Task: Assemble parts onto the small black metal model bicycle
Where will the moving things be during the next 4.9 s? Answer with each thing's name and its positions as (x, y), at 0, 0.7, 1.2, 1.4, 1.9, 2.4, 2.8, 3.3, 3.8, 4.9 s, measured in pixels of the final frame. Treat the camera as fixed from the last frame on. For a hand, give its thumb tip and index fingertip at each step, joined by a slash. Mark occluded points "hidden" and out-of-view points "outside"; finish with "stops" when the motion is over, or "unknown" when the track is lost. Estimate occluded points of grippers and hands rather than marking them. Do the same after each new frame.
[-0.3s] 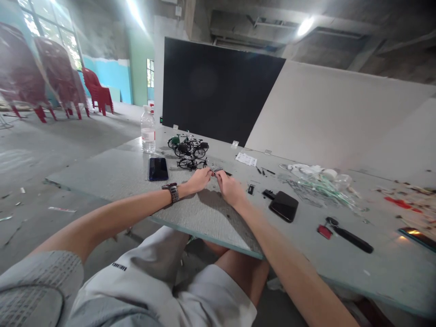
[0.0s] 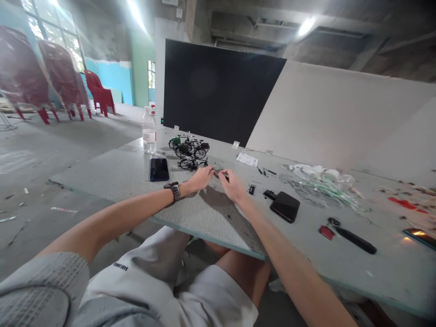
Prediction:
left hand: (213, 171)/(214, 177) (212, 172)/(213, 179) (212, 174)/(214, 180) (212, 173)/(213, 180) (212, 173)/(213, 180) (213, 171)/(213, 176) (212, 174)/(213, 176) (209, 176)/(214, 172) (206, 178)/(212, 173) (210, 175)/(213, 174)

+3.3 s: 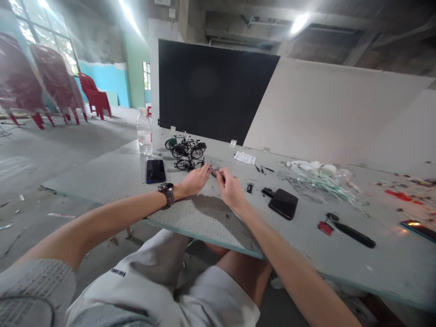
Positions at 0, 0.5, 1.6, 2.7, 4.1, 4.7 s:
left hand: (206, 176)/(211, 172) (204, 177)/(210, 172) (208, 174)/(210, 173) (212, 169)/(209, 176) stops

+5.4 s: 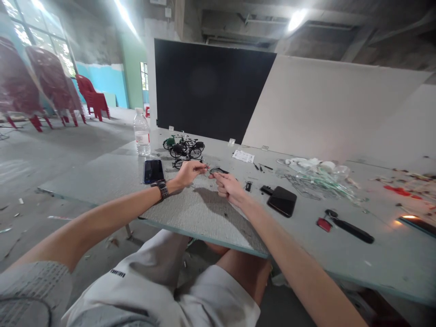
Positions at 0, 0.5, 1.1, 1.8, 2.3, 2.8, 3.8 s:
small thin screwdriver: (214, 174) (216, 173) (215, 172) (216, 172) (215, 172) (216, 170) (221, 165)
right hand: (212, 171)/(209, 179) (218, 178)/(216, 176) (214, 173)/(210, 178) (214, 171)/(213, 178) (215, 178)/(215, 179) (214, 170)/(218, 178) (207, 174)/(221, 175)

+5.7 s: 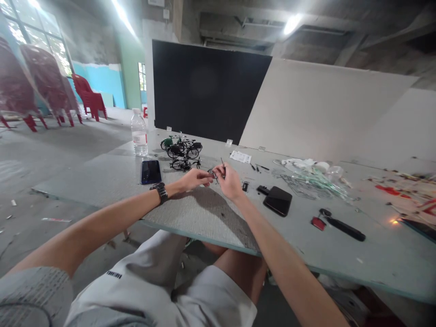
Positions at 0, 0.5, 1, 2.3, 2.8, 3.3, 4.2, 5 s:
tiny metal bicycle part: (213, 174) (208, 173) (201, 164) (206, 170) (207, 171) stops
left hand: (214, 179)/(211, 185) (210, 170)/(207, 174) (203, 164)/(202, 165) (208, 172)/(206, 174) (209, 172)/(206, 175) (209, 173)/(206, 176) (211, 175)/(208, 178) (212, 176)/(210, 177)
right hand: (214, 168)/(222, 174) (224, 162)/(222, 173) (216, 172)/(214, 176) (245, 175)/(243, 175) (254, 181)/(251, 181) unknown

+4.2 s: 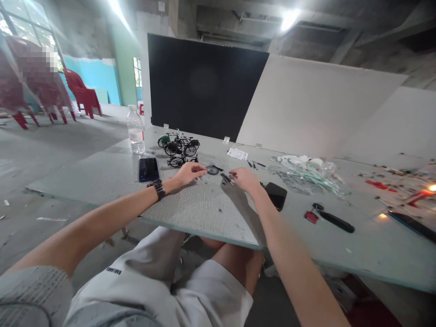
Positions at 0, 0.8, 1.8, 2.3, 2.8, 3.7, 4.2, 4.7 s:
right hand: (231, 176)/(229, 174) (214, 169)/(214, 169) (211, 170)/(212, 170) (212, 170)/(213, 170) (213, 168)/(214, 170) (208, 173)/(211, 171) stops

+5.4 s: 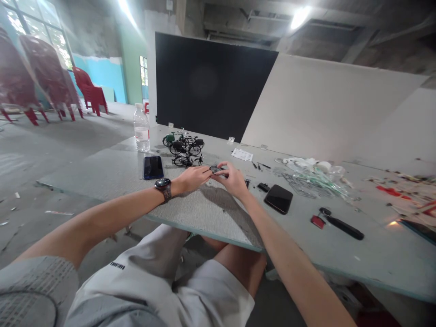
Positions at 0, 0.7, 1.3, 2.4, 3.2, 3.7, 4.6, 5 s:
left hand: (209, 177)/(208, 178) (210, 173)/(209, 173) (210, 168)/(205, 171) (211, 169)/(204, 171) (211, 166)/(201, 168) stops
right hand: (211, 175)/(217, 169) (227, 182)/(229, 183) (218, 171)/(218, 173) (214, 173)/(212, 173) (208, 172)/(214, 169) (207, 172)/(216, 169) (210, 168)/(213, 164) (209, 171)/(215, 171)

